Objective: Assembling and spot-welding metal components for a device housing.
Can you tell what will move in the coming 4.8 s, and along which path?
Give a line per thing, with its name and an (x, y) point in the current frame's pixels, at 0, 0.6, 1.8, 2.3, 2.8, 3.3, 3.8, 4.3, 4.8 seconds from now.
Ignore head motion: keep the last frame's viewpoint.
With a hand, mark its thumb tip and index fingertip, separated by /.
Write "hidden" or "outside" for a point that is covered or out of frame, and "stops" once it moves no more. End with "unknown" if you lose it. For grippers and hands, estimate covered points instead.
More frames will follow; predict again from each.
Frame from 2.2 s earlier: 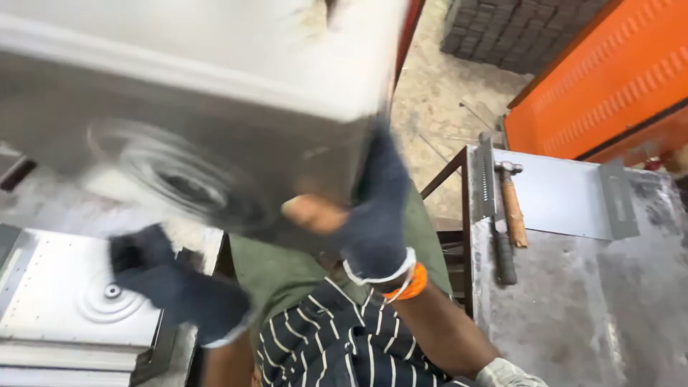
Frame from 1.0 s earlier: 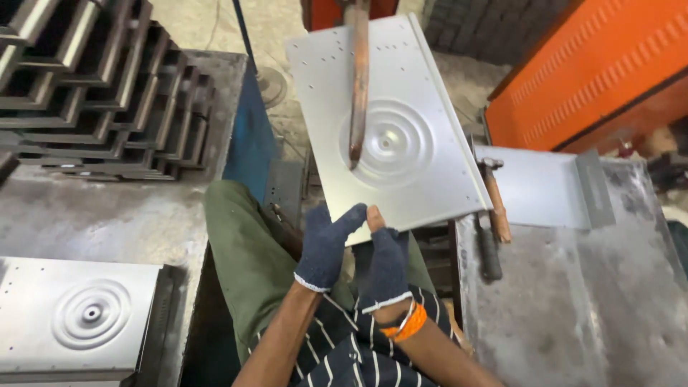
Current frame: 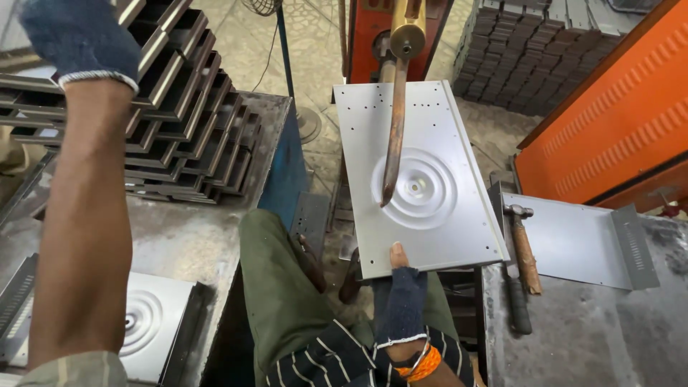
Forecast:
metal housing panel with embossed rings and vented ends: (416, 178) (413, 183) (427, 175) (429, 180) (423, 165) (422, 160) (420, 167) (415, 175) (412, 166)
narrow flanged metal side panel: (32, 59) (282, 103) (273, 196) (272, 216) (303, 219) (325, 233) (295, 202) (337, 208) (338, 184)
left hand: (99, 26)/(90, 12) (260, 153)/(241, 156) (267, 222)/(238, 231) (278, 215)/(300, 201) (311, 227)/(329, 226) (295, 224)/(315, 225) (291, 216)/(314, 218) (315, 196)/(345, 203) (321, 170)/(346, 165)
right hand: (400, 258)/(394, 245) (397, 253)/(392, 238) (416, 256)/(404, 242) (420, 258)/(416, 251) (414, 254)/(412, 246) (416, 245)/(427, 230) (418, 250)/(427, 231) (419, 257)/(419, 246) (416, 254)/(416, 245)

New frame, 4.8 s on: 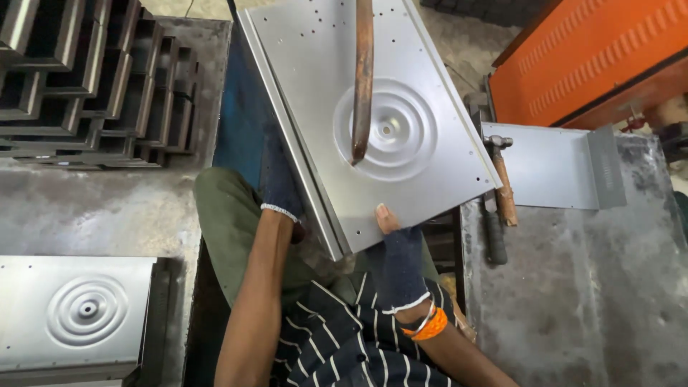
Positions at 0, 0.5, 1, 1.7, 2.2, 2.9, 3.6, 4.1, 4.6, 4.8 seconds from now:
metal housing panel with embossed rings and vented ends: (374, 113) (375, 115) (371, 114) (379, 99) (415, 74) (423, 70) (366, 87) (310, 90) (337, 102) (372, 101)
narrow flanged metal side panel: (292, 140) (290, 137) (289, 133) (295, 111) (332, 84) (343, 83) (295, 125) (262, 160) (314, 184) (366, 189)
left hand: (269, 125)/(300, 117) (329, 191)/(287, 148) (328, 186)/(295, 145) (318, 151)/(302, 93) (338, 113)/(325, 66) (351, 118)/(334, 69) (345, 169)/(302, 138) (292, 161)/(245, 151) (200, 129)/(207, 112) (267, 145)/(256, 115)
right hand: (382, 214)/(382, 203) (382, 219)/(378, 206) (402, 231)/(388, 214) (487, 132)/(462, 118) (511, 100)/(476, 86) (514, 91)/(477, 80) (518, 127)/(487, 106) (400, 154)/(394, 139) (443, 142)/(426, 124) (478, 134)/(459, 116)

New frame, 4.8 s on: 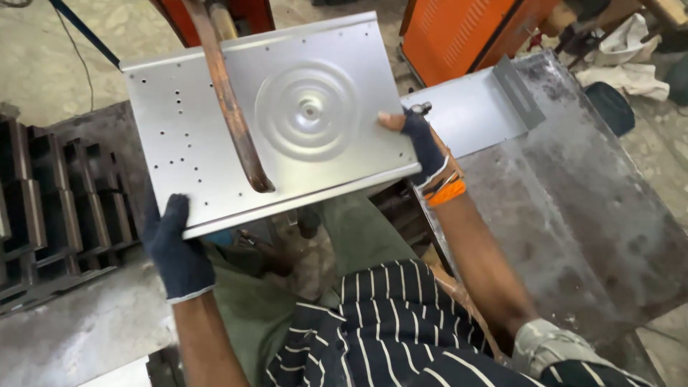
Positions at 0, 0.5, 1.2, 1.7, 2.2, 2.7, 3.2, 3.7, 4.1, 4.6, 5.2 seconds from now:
metal housing panel with embossed rings and vented ends: (271, 121) (286, 120) (288, 123) (288, 123) (295, 112) (326, 101) (329, 106) (332, 106) (353, 103) (349, 100) (301, 115)
narrow flanged metal side panel: (304, 204) (322, 196) (323, 199) (322, 202) (331, 195) (359, 179) (362, 179) (367, 179) (381, 176) (380, 174) (333, 194)
left hand: (181, 201)/(162, 174) (201, 206)/(175, 177) (206, 211)/(177, 172) (197, 206)/(180, 180) (184, 192)/(182, 168) (235, 174)/(212, 148) (243, 182)/(221, 152) (243, 186)/(223, 156) (308, 207)/(230, 151) (311, 208)/(243, 167) (266, 227)/(194, 180)
right hand: (384, 118)/(364, 105) (398, 105)/(380, 107) (401, 104)/(385, 109) (401, 106)/(385, 105) (412, 96)/(395, 97) (445, 86)/(426, 88) (444, 87)/(424, 81) (446, 88)/(419, 92) (463, 91)/(435, 75) (457, 87)/(434, 74) (421, 92)/(402, 82)

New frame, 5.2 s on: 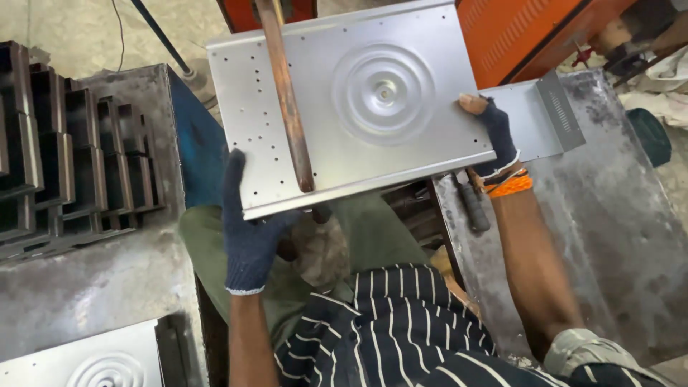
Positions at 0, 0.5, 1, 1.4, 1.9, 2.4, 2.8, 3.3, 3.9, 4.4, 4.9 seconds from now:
metal housing panel with embossed rings and vented ends: (349, 105) (317, 110) (273, 127) (244, 127) (231, 130) (338, 118) (345, 136) (364, 157) (349, 147) stops
narrow flanged metal side panel: (371, 187) (341, 190) (291, 211) (262, 214) (255, 214) (346, 195) (277, 194) (287, 183) (278, 183) stops
ball-peen hammer with wooden handle: (476, 180) (476, 180) (476, 180) (476, 180) (476, 180) (476, 180) (476, 180) (476, 180) (456, 133) (490, 166) (536, 145)
left hand: (302, 211)/(239, 157) (266, 218)/(200, 171) (221, 228)/(154, 182) (170, 233)/(117, 192) (127, 223)/(102, 184) (239, 189)/(249, 165) (266, 161)/(246, 156) (288, 145)/(273, 136) (266, 145)/(262, 141) (264, 145)/(260, 141) (266, 148)/(259, 146)
right hand: (472, 95)/(451, 83) (428, 99)/(407, 100) (388, 120)/(375, 114) (360, 124)/(345, 111) (350, 127)/(340, 105) (437, 126)/(419, 120) (377, 137)/(357, 151) (393, 151)/(372, 146) (453, 146)/(465, 144) (467, 162)/(464, 157) (493, 150)/(503, 143)

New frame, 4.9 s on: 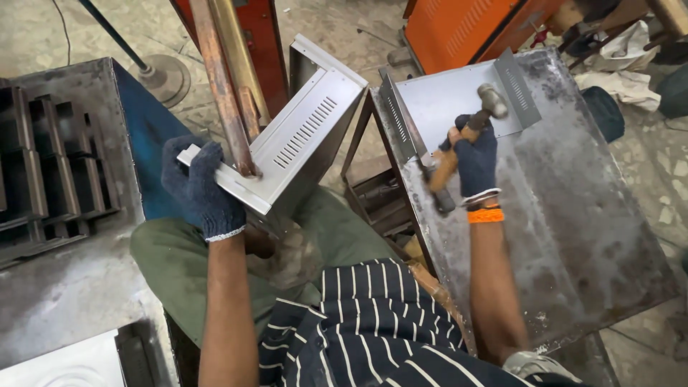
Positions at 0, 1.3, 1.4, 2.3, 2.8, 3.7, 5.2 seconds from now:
metal housing panel with embossed rings and vented ends: (304, 137) (298, 135) (298, 136) (296, 135) (295, 133) (288, 117) (318, 143)
narrow flanged metal side panel: (231, 183) (225, 186) (224, 186) (221, 186) (222, 184) (234, 180) (238, 169)
ball-peen hammer with wooden handle: (468, 134) (466, 117) (462, 124) (447, 151) (449, 154) (297, 274) (411, 129)
left hand: (212, 150)/(204, 149) (201, 155)/(200, 154) (203, 154)/(200, 155) (198, 152)/(196, 151) (198, 153)/(194, 150) (205, 153)/(194, 155) (218, 127)/(219, 119)
right hand: (456, 131)/(465, 123) (453, 126)/(445, 112) (440, 133)/(442, 127) (433, 141)/(455, 90) (448, 126)/(460, 85) (278, 280)/(228, 268) (269, 114)/(300, 122)

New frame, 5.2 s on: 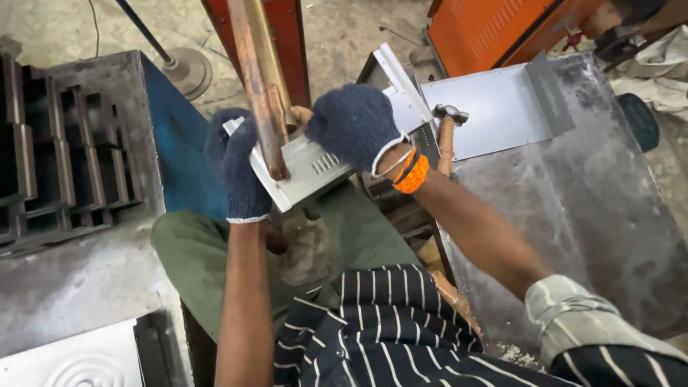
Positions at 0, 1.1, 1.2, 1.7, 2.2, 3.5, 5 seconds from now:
metal housing panel with embossed rings and vented ends: (344, 151) (345, 160) (345, 159) (351, 167) (336, 134) (417, 205) (181, 169)
narrow flanged metal side panel: (263, 172) (271, 181) (273, 180) (276, 182) (256, 141) (305, 216) (302, 164)
left hand: (248, 129)/(249, 121) (258, 131)/(260, 128) (259, 131)/(259, 129) (265, 136)/(266, 133) (239, 92)/(247, 95) (201, 226)/(205, 223) (261, 125)/(241, 138)
right hand: (298, 119)/(327, 129) (300, 131)/(332, 138) (299, 129)/(332, 131) (309, 137)/(332, 140) (280, 95)/(317, 103) (401, 151)/(409, 201) (294, 90)/(295, 118)

